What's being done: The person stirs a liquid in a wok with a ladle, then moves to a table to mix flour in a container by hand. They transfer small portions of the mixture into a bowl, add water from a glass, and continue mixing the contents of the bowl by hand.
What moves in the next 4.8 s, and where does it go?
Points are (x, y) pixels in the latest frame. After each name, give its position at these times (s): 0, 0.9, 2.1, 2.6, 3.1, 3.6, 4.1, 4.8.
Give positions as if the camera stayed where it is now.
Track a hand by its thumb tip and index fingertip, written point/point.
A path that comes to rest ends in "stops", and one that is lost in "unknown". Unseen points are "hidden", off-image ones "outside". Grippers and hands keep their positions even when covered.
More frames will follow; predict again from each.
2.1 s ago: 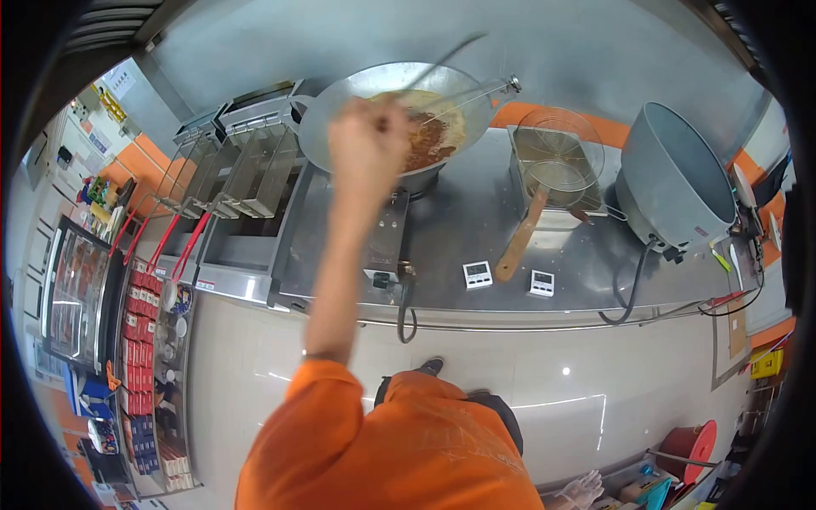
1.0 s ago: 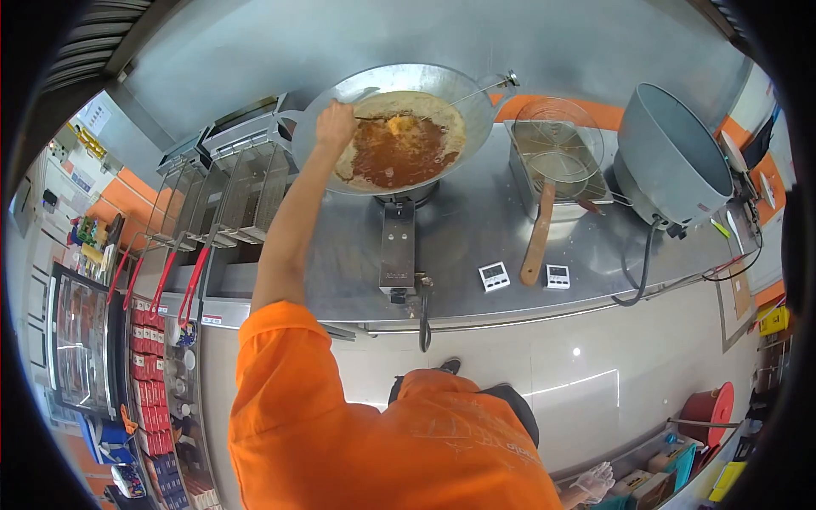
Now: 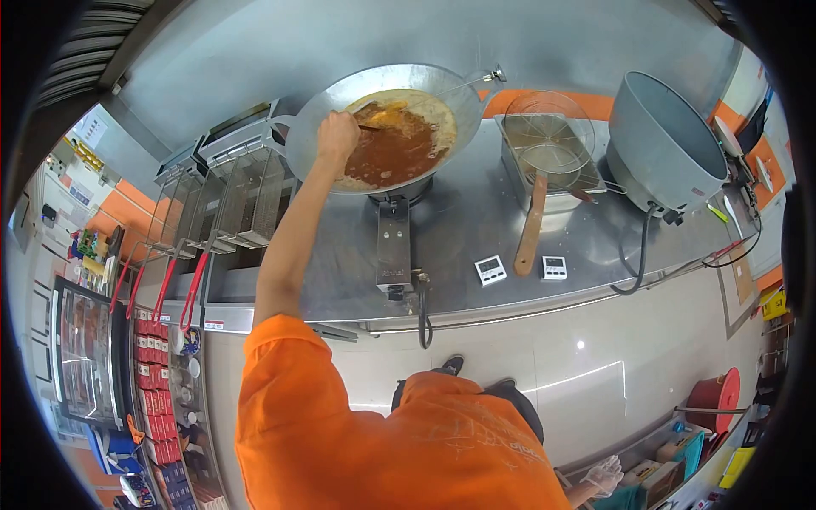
metal tongs: (370, 127) (340, 130) (588, 123) hidden hidden hidden hidden hidden
left hand: (348, 117)/(345, 122) (319, 113)/(316, 117) (574, 136)/(572, 133) (581, 191)/(571, 180) (607, 398)/(593, 405) outside outside outside
right hand: (613, 463)/(622, 458) (609, 481)/(612, 472) outside outside unknown

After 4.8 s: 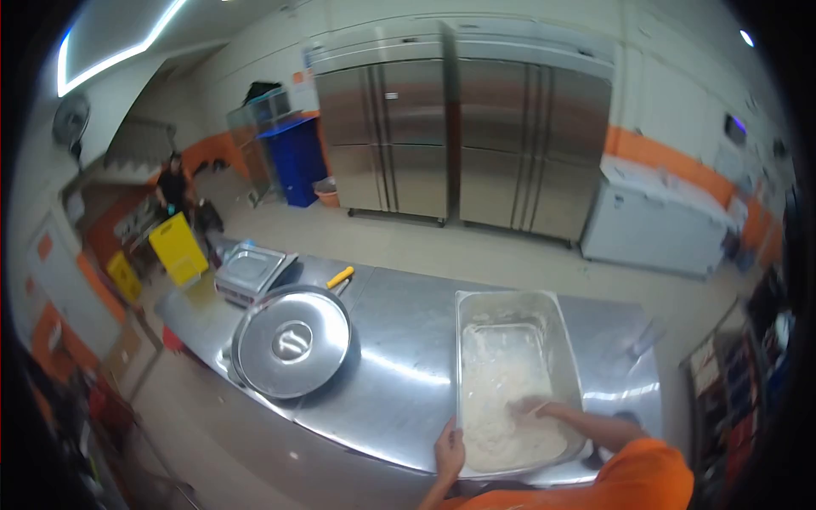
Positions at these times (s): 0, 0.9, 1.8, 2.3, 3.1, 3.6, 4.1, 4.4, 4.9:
left hand: (457, 425)/(453, 414) (455, 423)/(455, 414) (447, 414)/(444, 397) (335, 498)/(336, 495) outside unknown
right hand: (507, 410)/(510, 407) (497, 423)/(488, 404) (488, 432)/(479, 428) (495, 416)/(500, 398) (507, 424)/(508, 412) unknown

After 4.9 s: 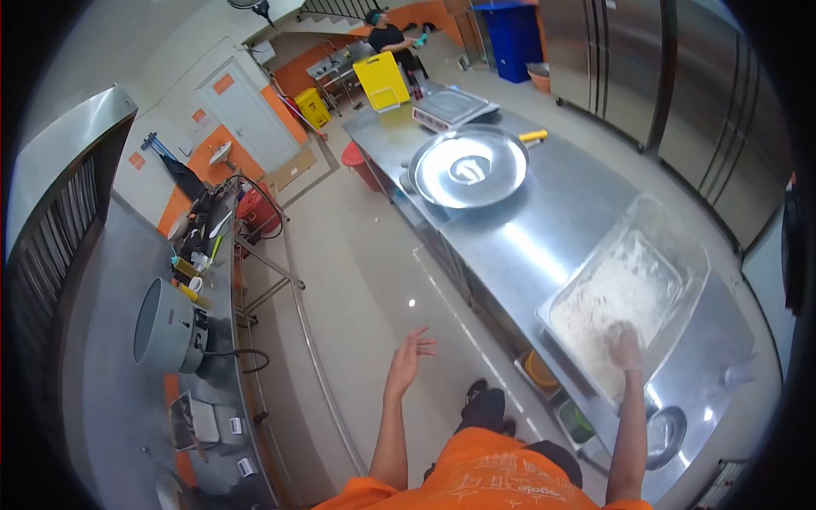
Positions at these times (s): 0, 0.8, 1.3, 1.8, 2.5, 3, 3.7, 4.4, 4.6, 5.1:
flour-coated food piece: hidden hidden hidden hidden (624, 275) (619, 296) (642, 299) (663, 297) (662, 303) (632, 323)
left hand: (423, 334)/(433, 331) (547, 298)/(556, 299) (554, 296)/(565, 290) stops
right hand: (604, 335)/(614, 324) (604, 304)/(607, 309) (611, 330)/(613, 333) (578, 312)/(587, 314) (612, 281)/(625, 274) (612, 302)/(624, 293) (637, 311)/(645, 297) (652, 310)/(665, 298) (656, 314)/(663, 306) (625, 330)/(638, 328)

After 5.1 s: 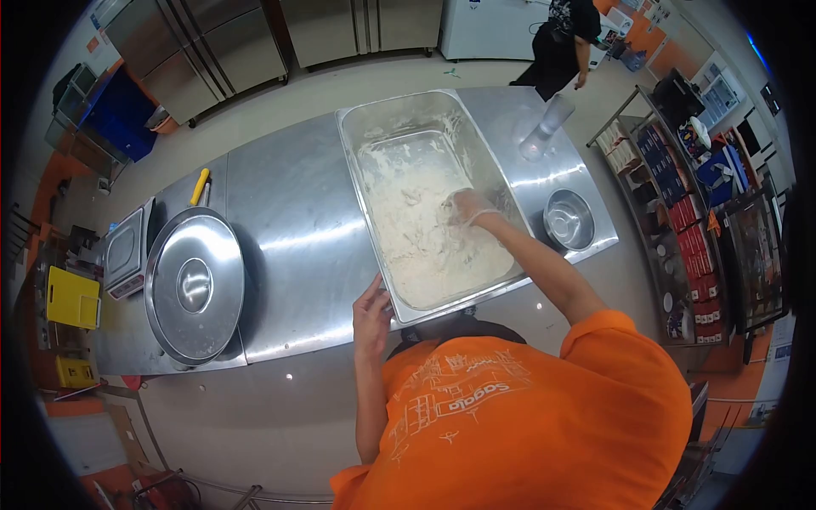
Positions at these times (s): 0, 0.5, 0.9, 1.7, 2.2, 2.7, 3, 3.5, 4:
flour-coated food piece: (450, 208) (460, 185) (459, 172) (498, 140) (580, 208) (560, 223) (560, 223) (560, 223) hidden
flour-coated food piece: hidden hidden hidden hidden hidden hidden (456, 202) (514, 181) (550, 202)
right hand: (451, 218)/(455, 202) (464, 188)/(468, 176) (470, 165)/(472, 159) (504, 146)/(502, 137) (583, 206)/(586, 198) (473, 191)/(473, 185) (461, 195)/(459, 194) (529, 172)/(527, 167) (549, 196)/(547, 187)

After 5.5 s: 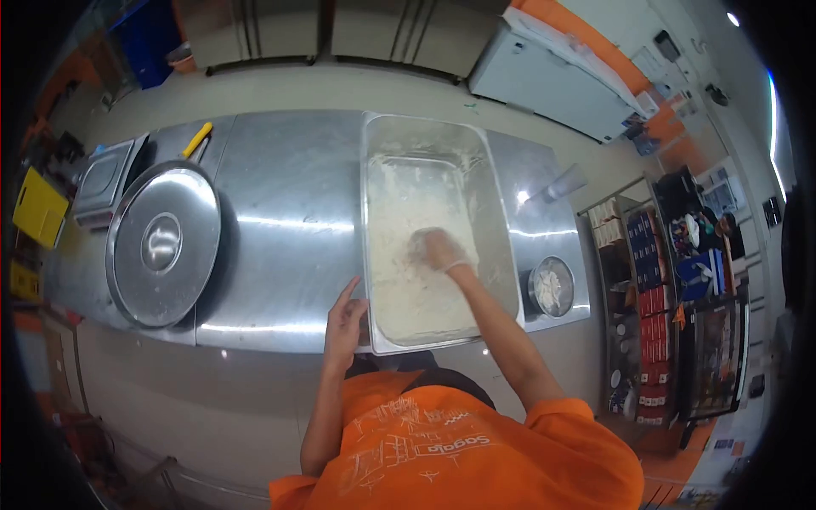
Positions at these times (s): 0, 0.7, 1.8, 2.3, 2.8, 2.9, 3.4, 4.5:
flour-coated food piece: hidden hidden hidden hidden hidden hidden (462, 242) (505, 225)
left hand: (365, 299)/(359, 279) (374, 289)/(373, 271) unknown
right hand: (414, 250)/(420, 241) (546, 269)/(551, 259) unknown

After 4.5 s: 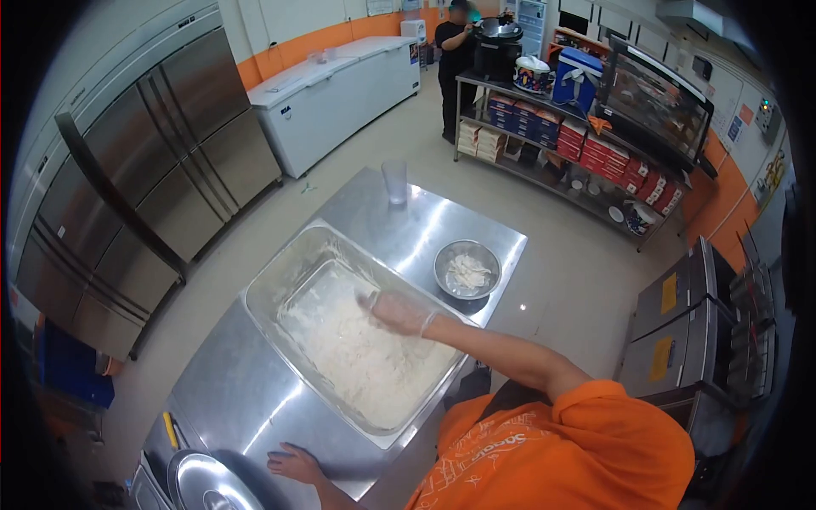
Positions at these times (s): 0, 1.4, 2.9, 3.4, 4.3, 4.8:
flour-coated food piece: (366, 302) (467, 252) hidden hidden hidden hidden
right hand: (370, 316)/(367, 304) (468, 245)/(473, 227) (382, 321)/(373, 305) (386, 312)/(393, 300) (404, 342)/(402, 339) (406, 328)/(393, 323)

